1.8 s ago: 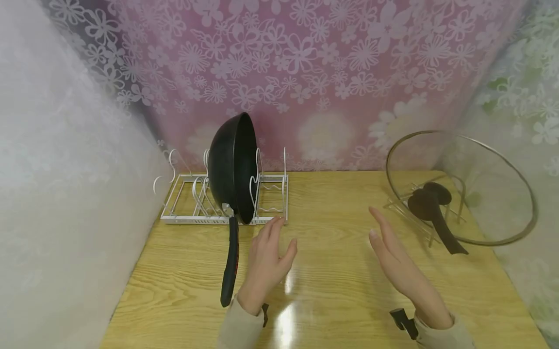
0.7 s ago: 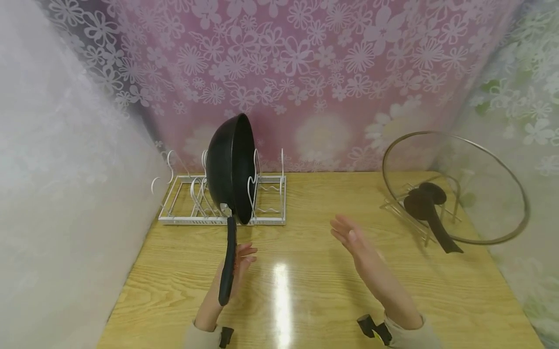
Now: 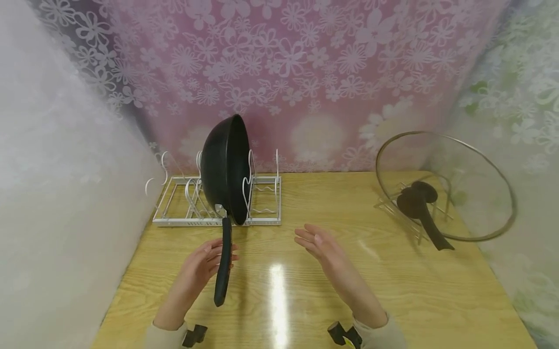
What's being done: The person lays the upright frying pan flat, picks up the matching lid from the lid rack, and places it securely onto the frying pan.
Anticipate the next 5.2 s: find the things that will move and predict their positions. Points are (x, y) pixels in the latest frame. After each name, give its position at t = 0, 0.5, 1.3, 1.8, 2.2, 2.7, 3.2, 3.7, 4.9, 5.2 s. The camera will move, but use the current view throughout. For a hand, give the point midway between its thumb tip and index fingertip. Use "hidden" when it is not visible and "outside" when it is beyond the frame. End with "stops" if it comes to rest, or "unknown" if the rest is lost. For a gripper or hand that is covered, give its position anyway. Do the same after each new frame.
black frying pan: (224, 173) (224, 173) (224, 173) (224, 173) (224, 173) (225, 172) (225, 172) (226, 171) (224, 162) (223, 160)
left hand: (228, 241) (220, 230) (226, 225) (231, 224) (233, 224) (237, 220) (237, 218) (242, 226) (243, 219) (242, 218)
right hand: (315, 231) (289, 235) (246, 255) (229, 259) (225, 261) (223, 266) (219, 273) (220, 276) stops

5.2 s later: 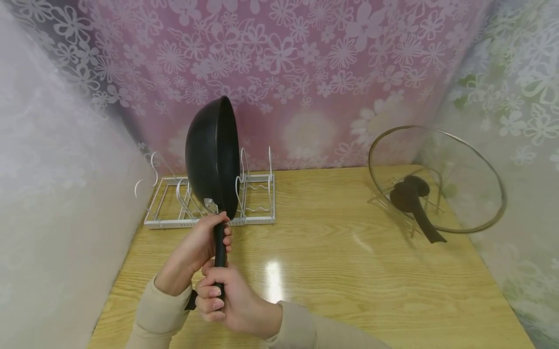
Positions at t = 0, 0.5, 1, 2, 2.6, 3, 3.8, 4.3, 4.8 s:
black frying pan: (213, 160) (209, 156) (208, 153) (201, 134) (198, 121) (202, 118) (210, 123) (223, 130) (234, 134)
left hand: (235, 218) (234, 220) (233, 220) (227, 207) (228, 207) (232, 211) (241, 209) (252, 209) (257, 207)
right hand: (214, 281) (212, 286) (208, 287) (204, 281) (197, 283) (198, 286) (207, 287) (215, 286) (221, 287)

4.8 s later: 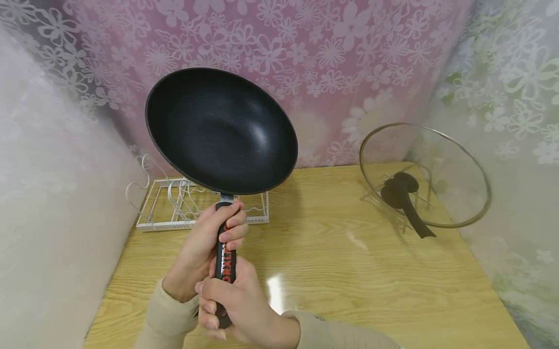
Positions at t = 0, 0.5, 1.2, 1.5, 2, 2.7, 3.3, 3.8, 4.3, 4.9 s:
black frying pan: (222, 134) (227, 136) (236, 145) (239, 150) (241, 153) (245, 154) (251, 158) (254, 159) (262, 164) (275, 171)
left hand: (247, 207) (245, 207) (248, 207) (245, 208) (238, 209) (236, 213) (239, 217) (235, 221) (235, 225) (235, 232)
right hand: (211, 286) (213, 289) (212, 293) (213, 299) (238, 293) (314, 162) (330, 130) (331, 135) (343, 145) (359, 162)

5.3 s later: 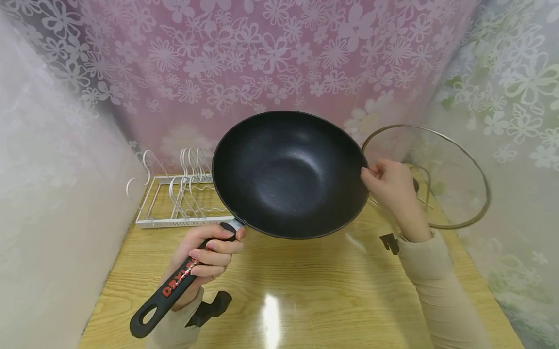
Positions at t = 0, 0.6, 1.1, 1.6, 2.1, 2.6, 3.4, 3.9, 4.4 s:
black frying pan: (290, 176) (308, 187) (317, 195) (323, 213) (323, 224) (323, 231) (322, 237) stops
left hand: (241, 232) (242, 231) (246, 233) (252, 243) (256, 250) (262, 254) (267, 257) stops
right hand: (375, 176) (392, 204) (400, 221) (401, 244) (398, 255) (393, 260) (388, 263) (383, 263) (381, 267)

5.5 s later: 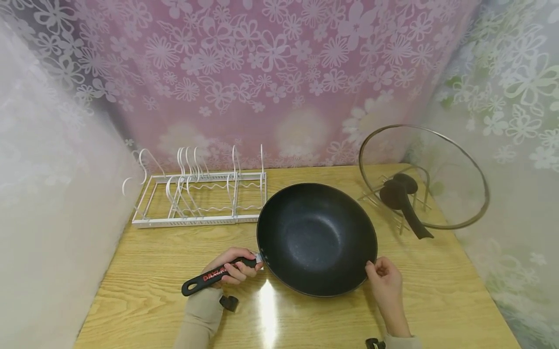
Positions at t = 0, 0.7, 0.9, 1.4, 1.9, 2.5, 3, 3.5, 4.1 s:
left hand: (263, 261) (262, 257) (262, 256) (259, 257) (266, 285) (273, 279) (276, 235) (287, 199) (323, 175)
right hand: (376, 268) (375, 271) (376, 272) (376, 272) (385, 265) (401, 245) (428, 220) (425, 208) (413, 205)

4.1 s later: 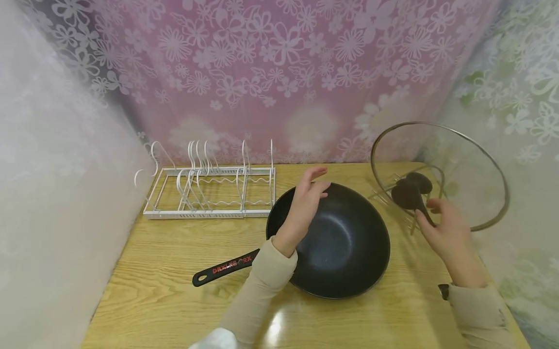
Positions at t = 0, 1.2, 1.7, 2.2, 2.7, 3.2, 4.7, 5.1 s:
glass lid with black handle: (438, 176) (439, 177) (440, 176) (446, 168) (462, 156) (478, 145) (487, 156) (473, 158)
left hand: (334, 172) (402, 193) (411, 198) (410, 197) (410, 196) (410, 183) (372, 197) (343, 197)
right hand: (427, 206) (414, 215) (419, 215) (422, 205) (432, 200) (440, 199) (445, 225) (432, 233)

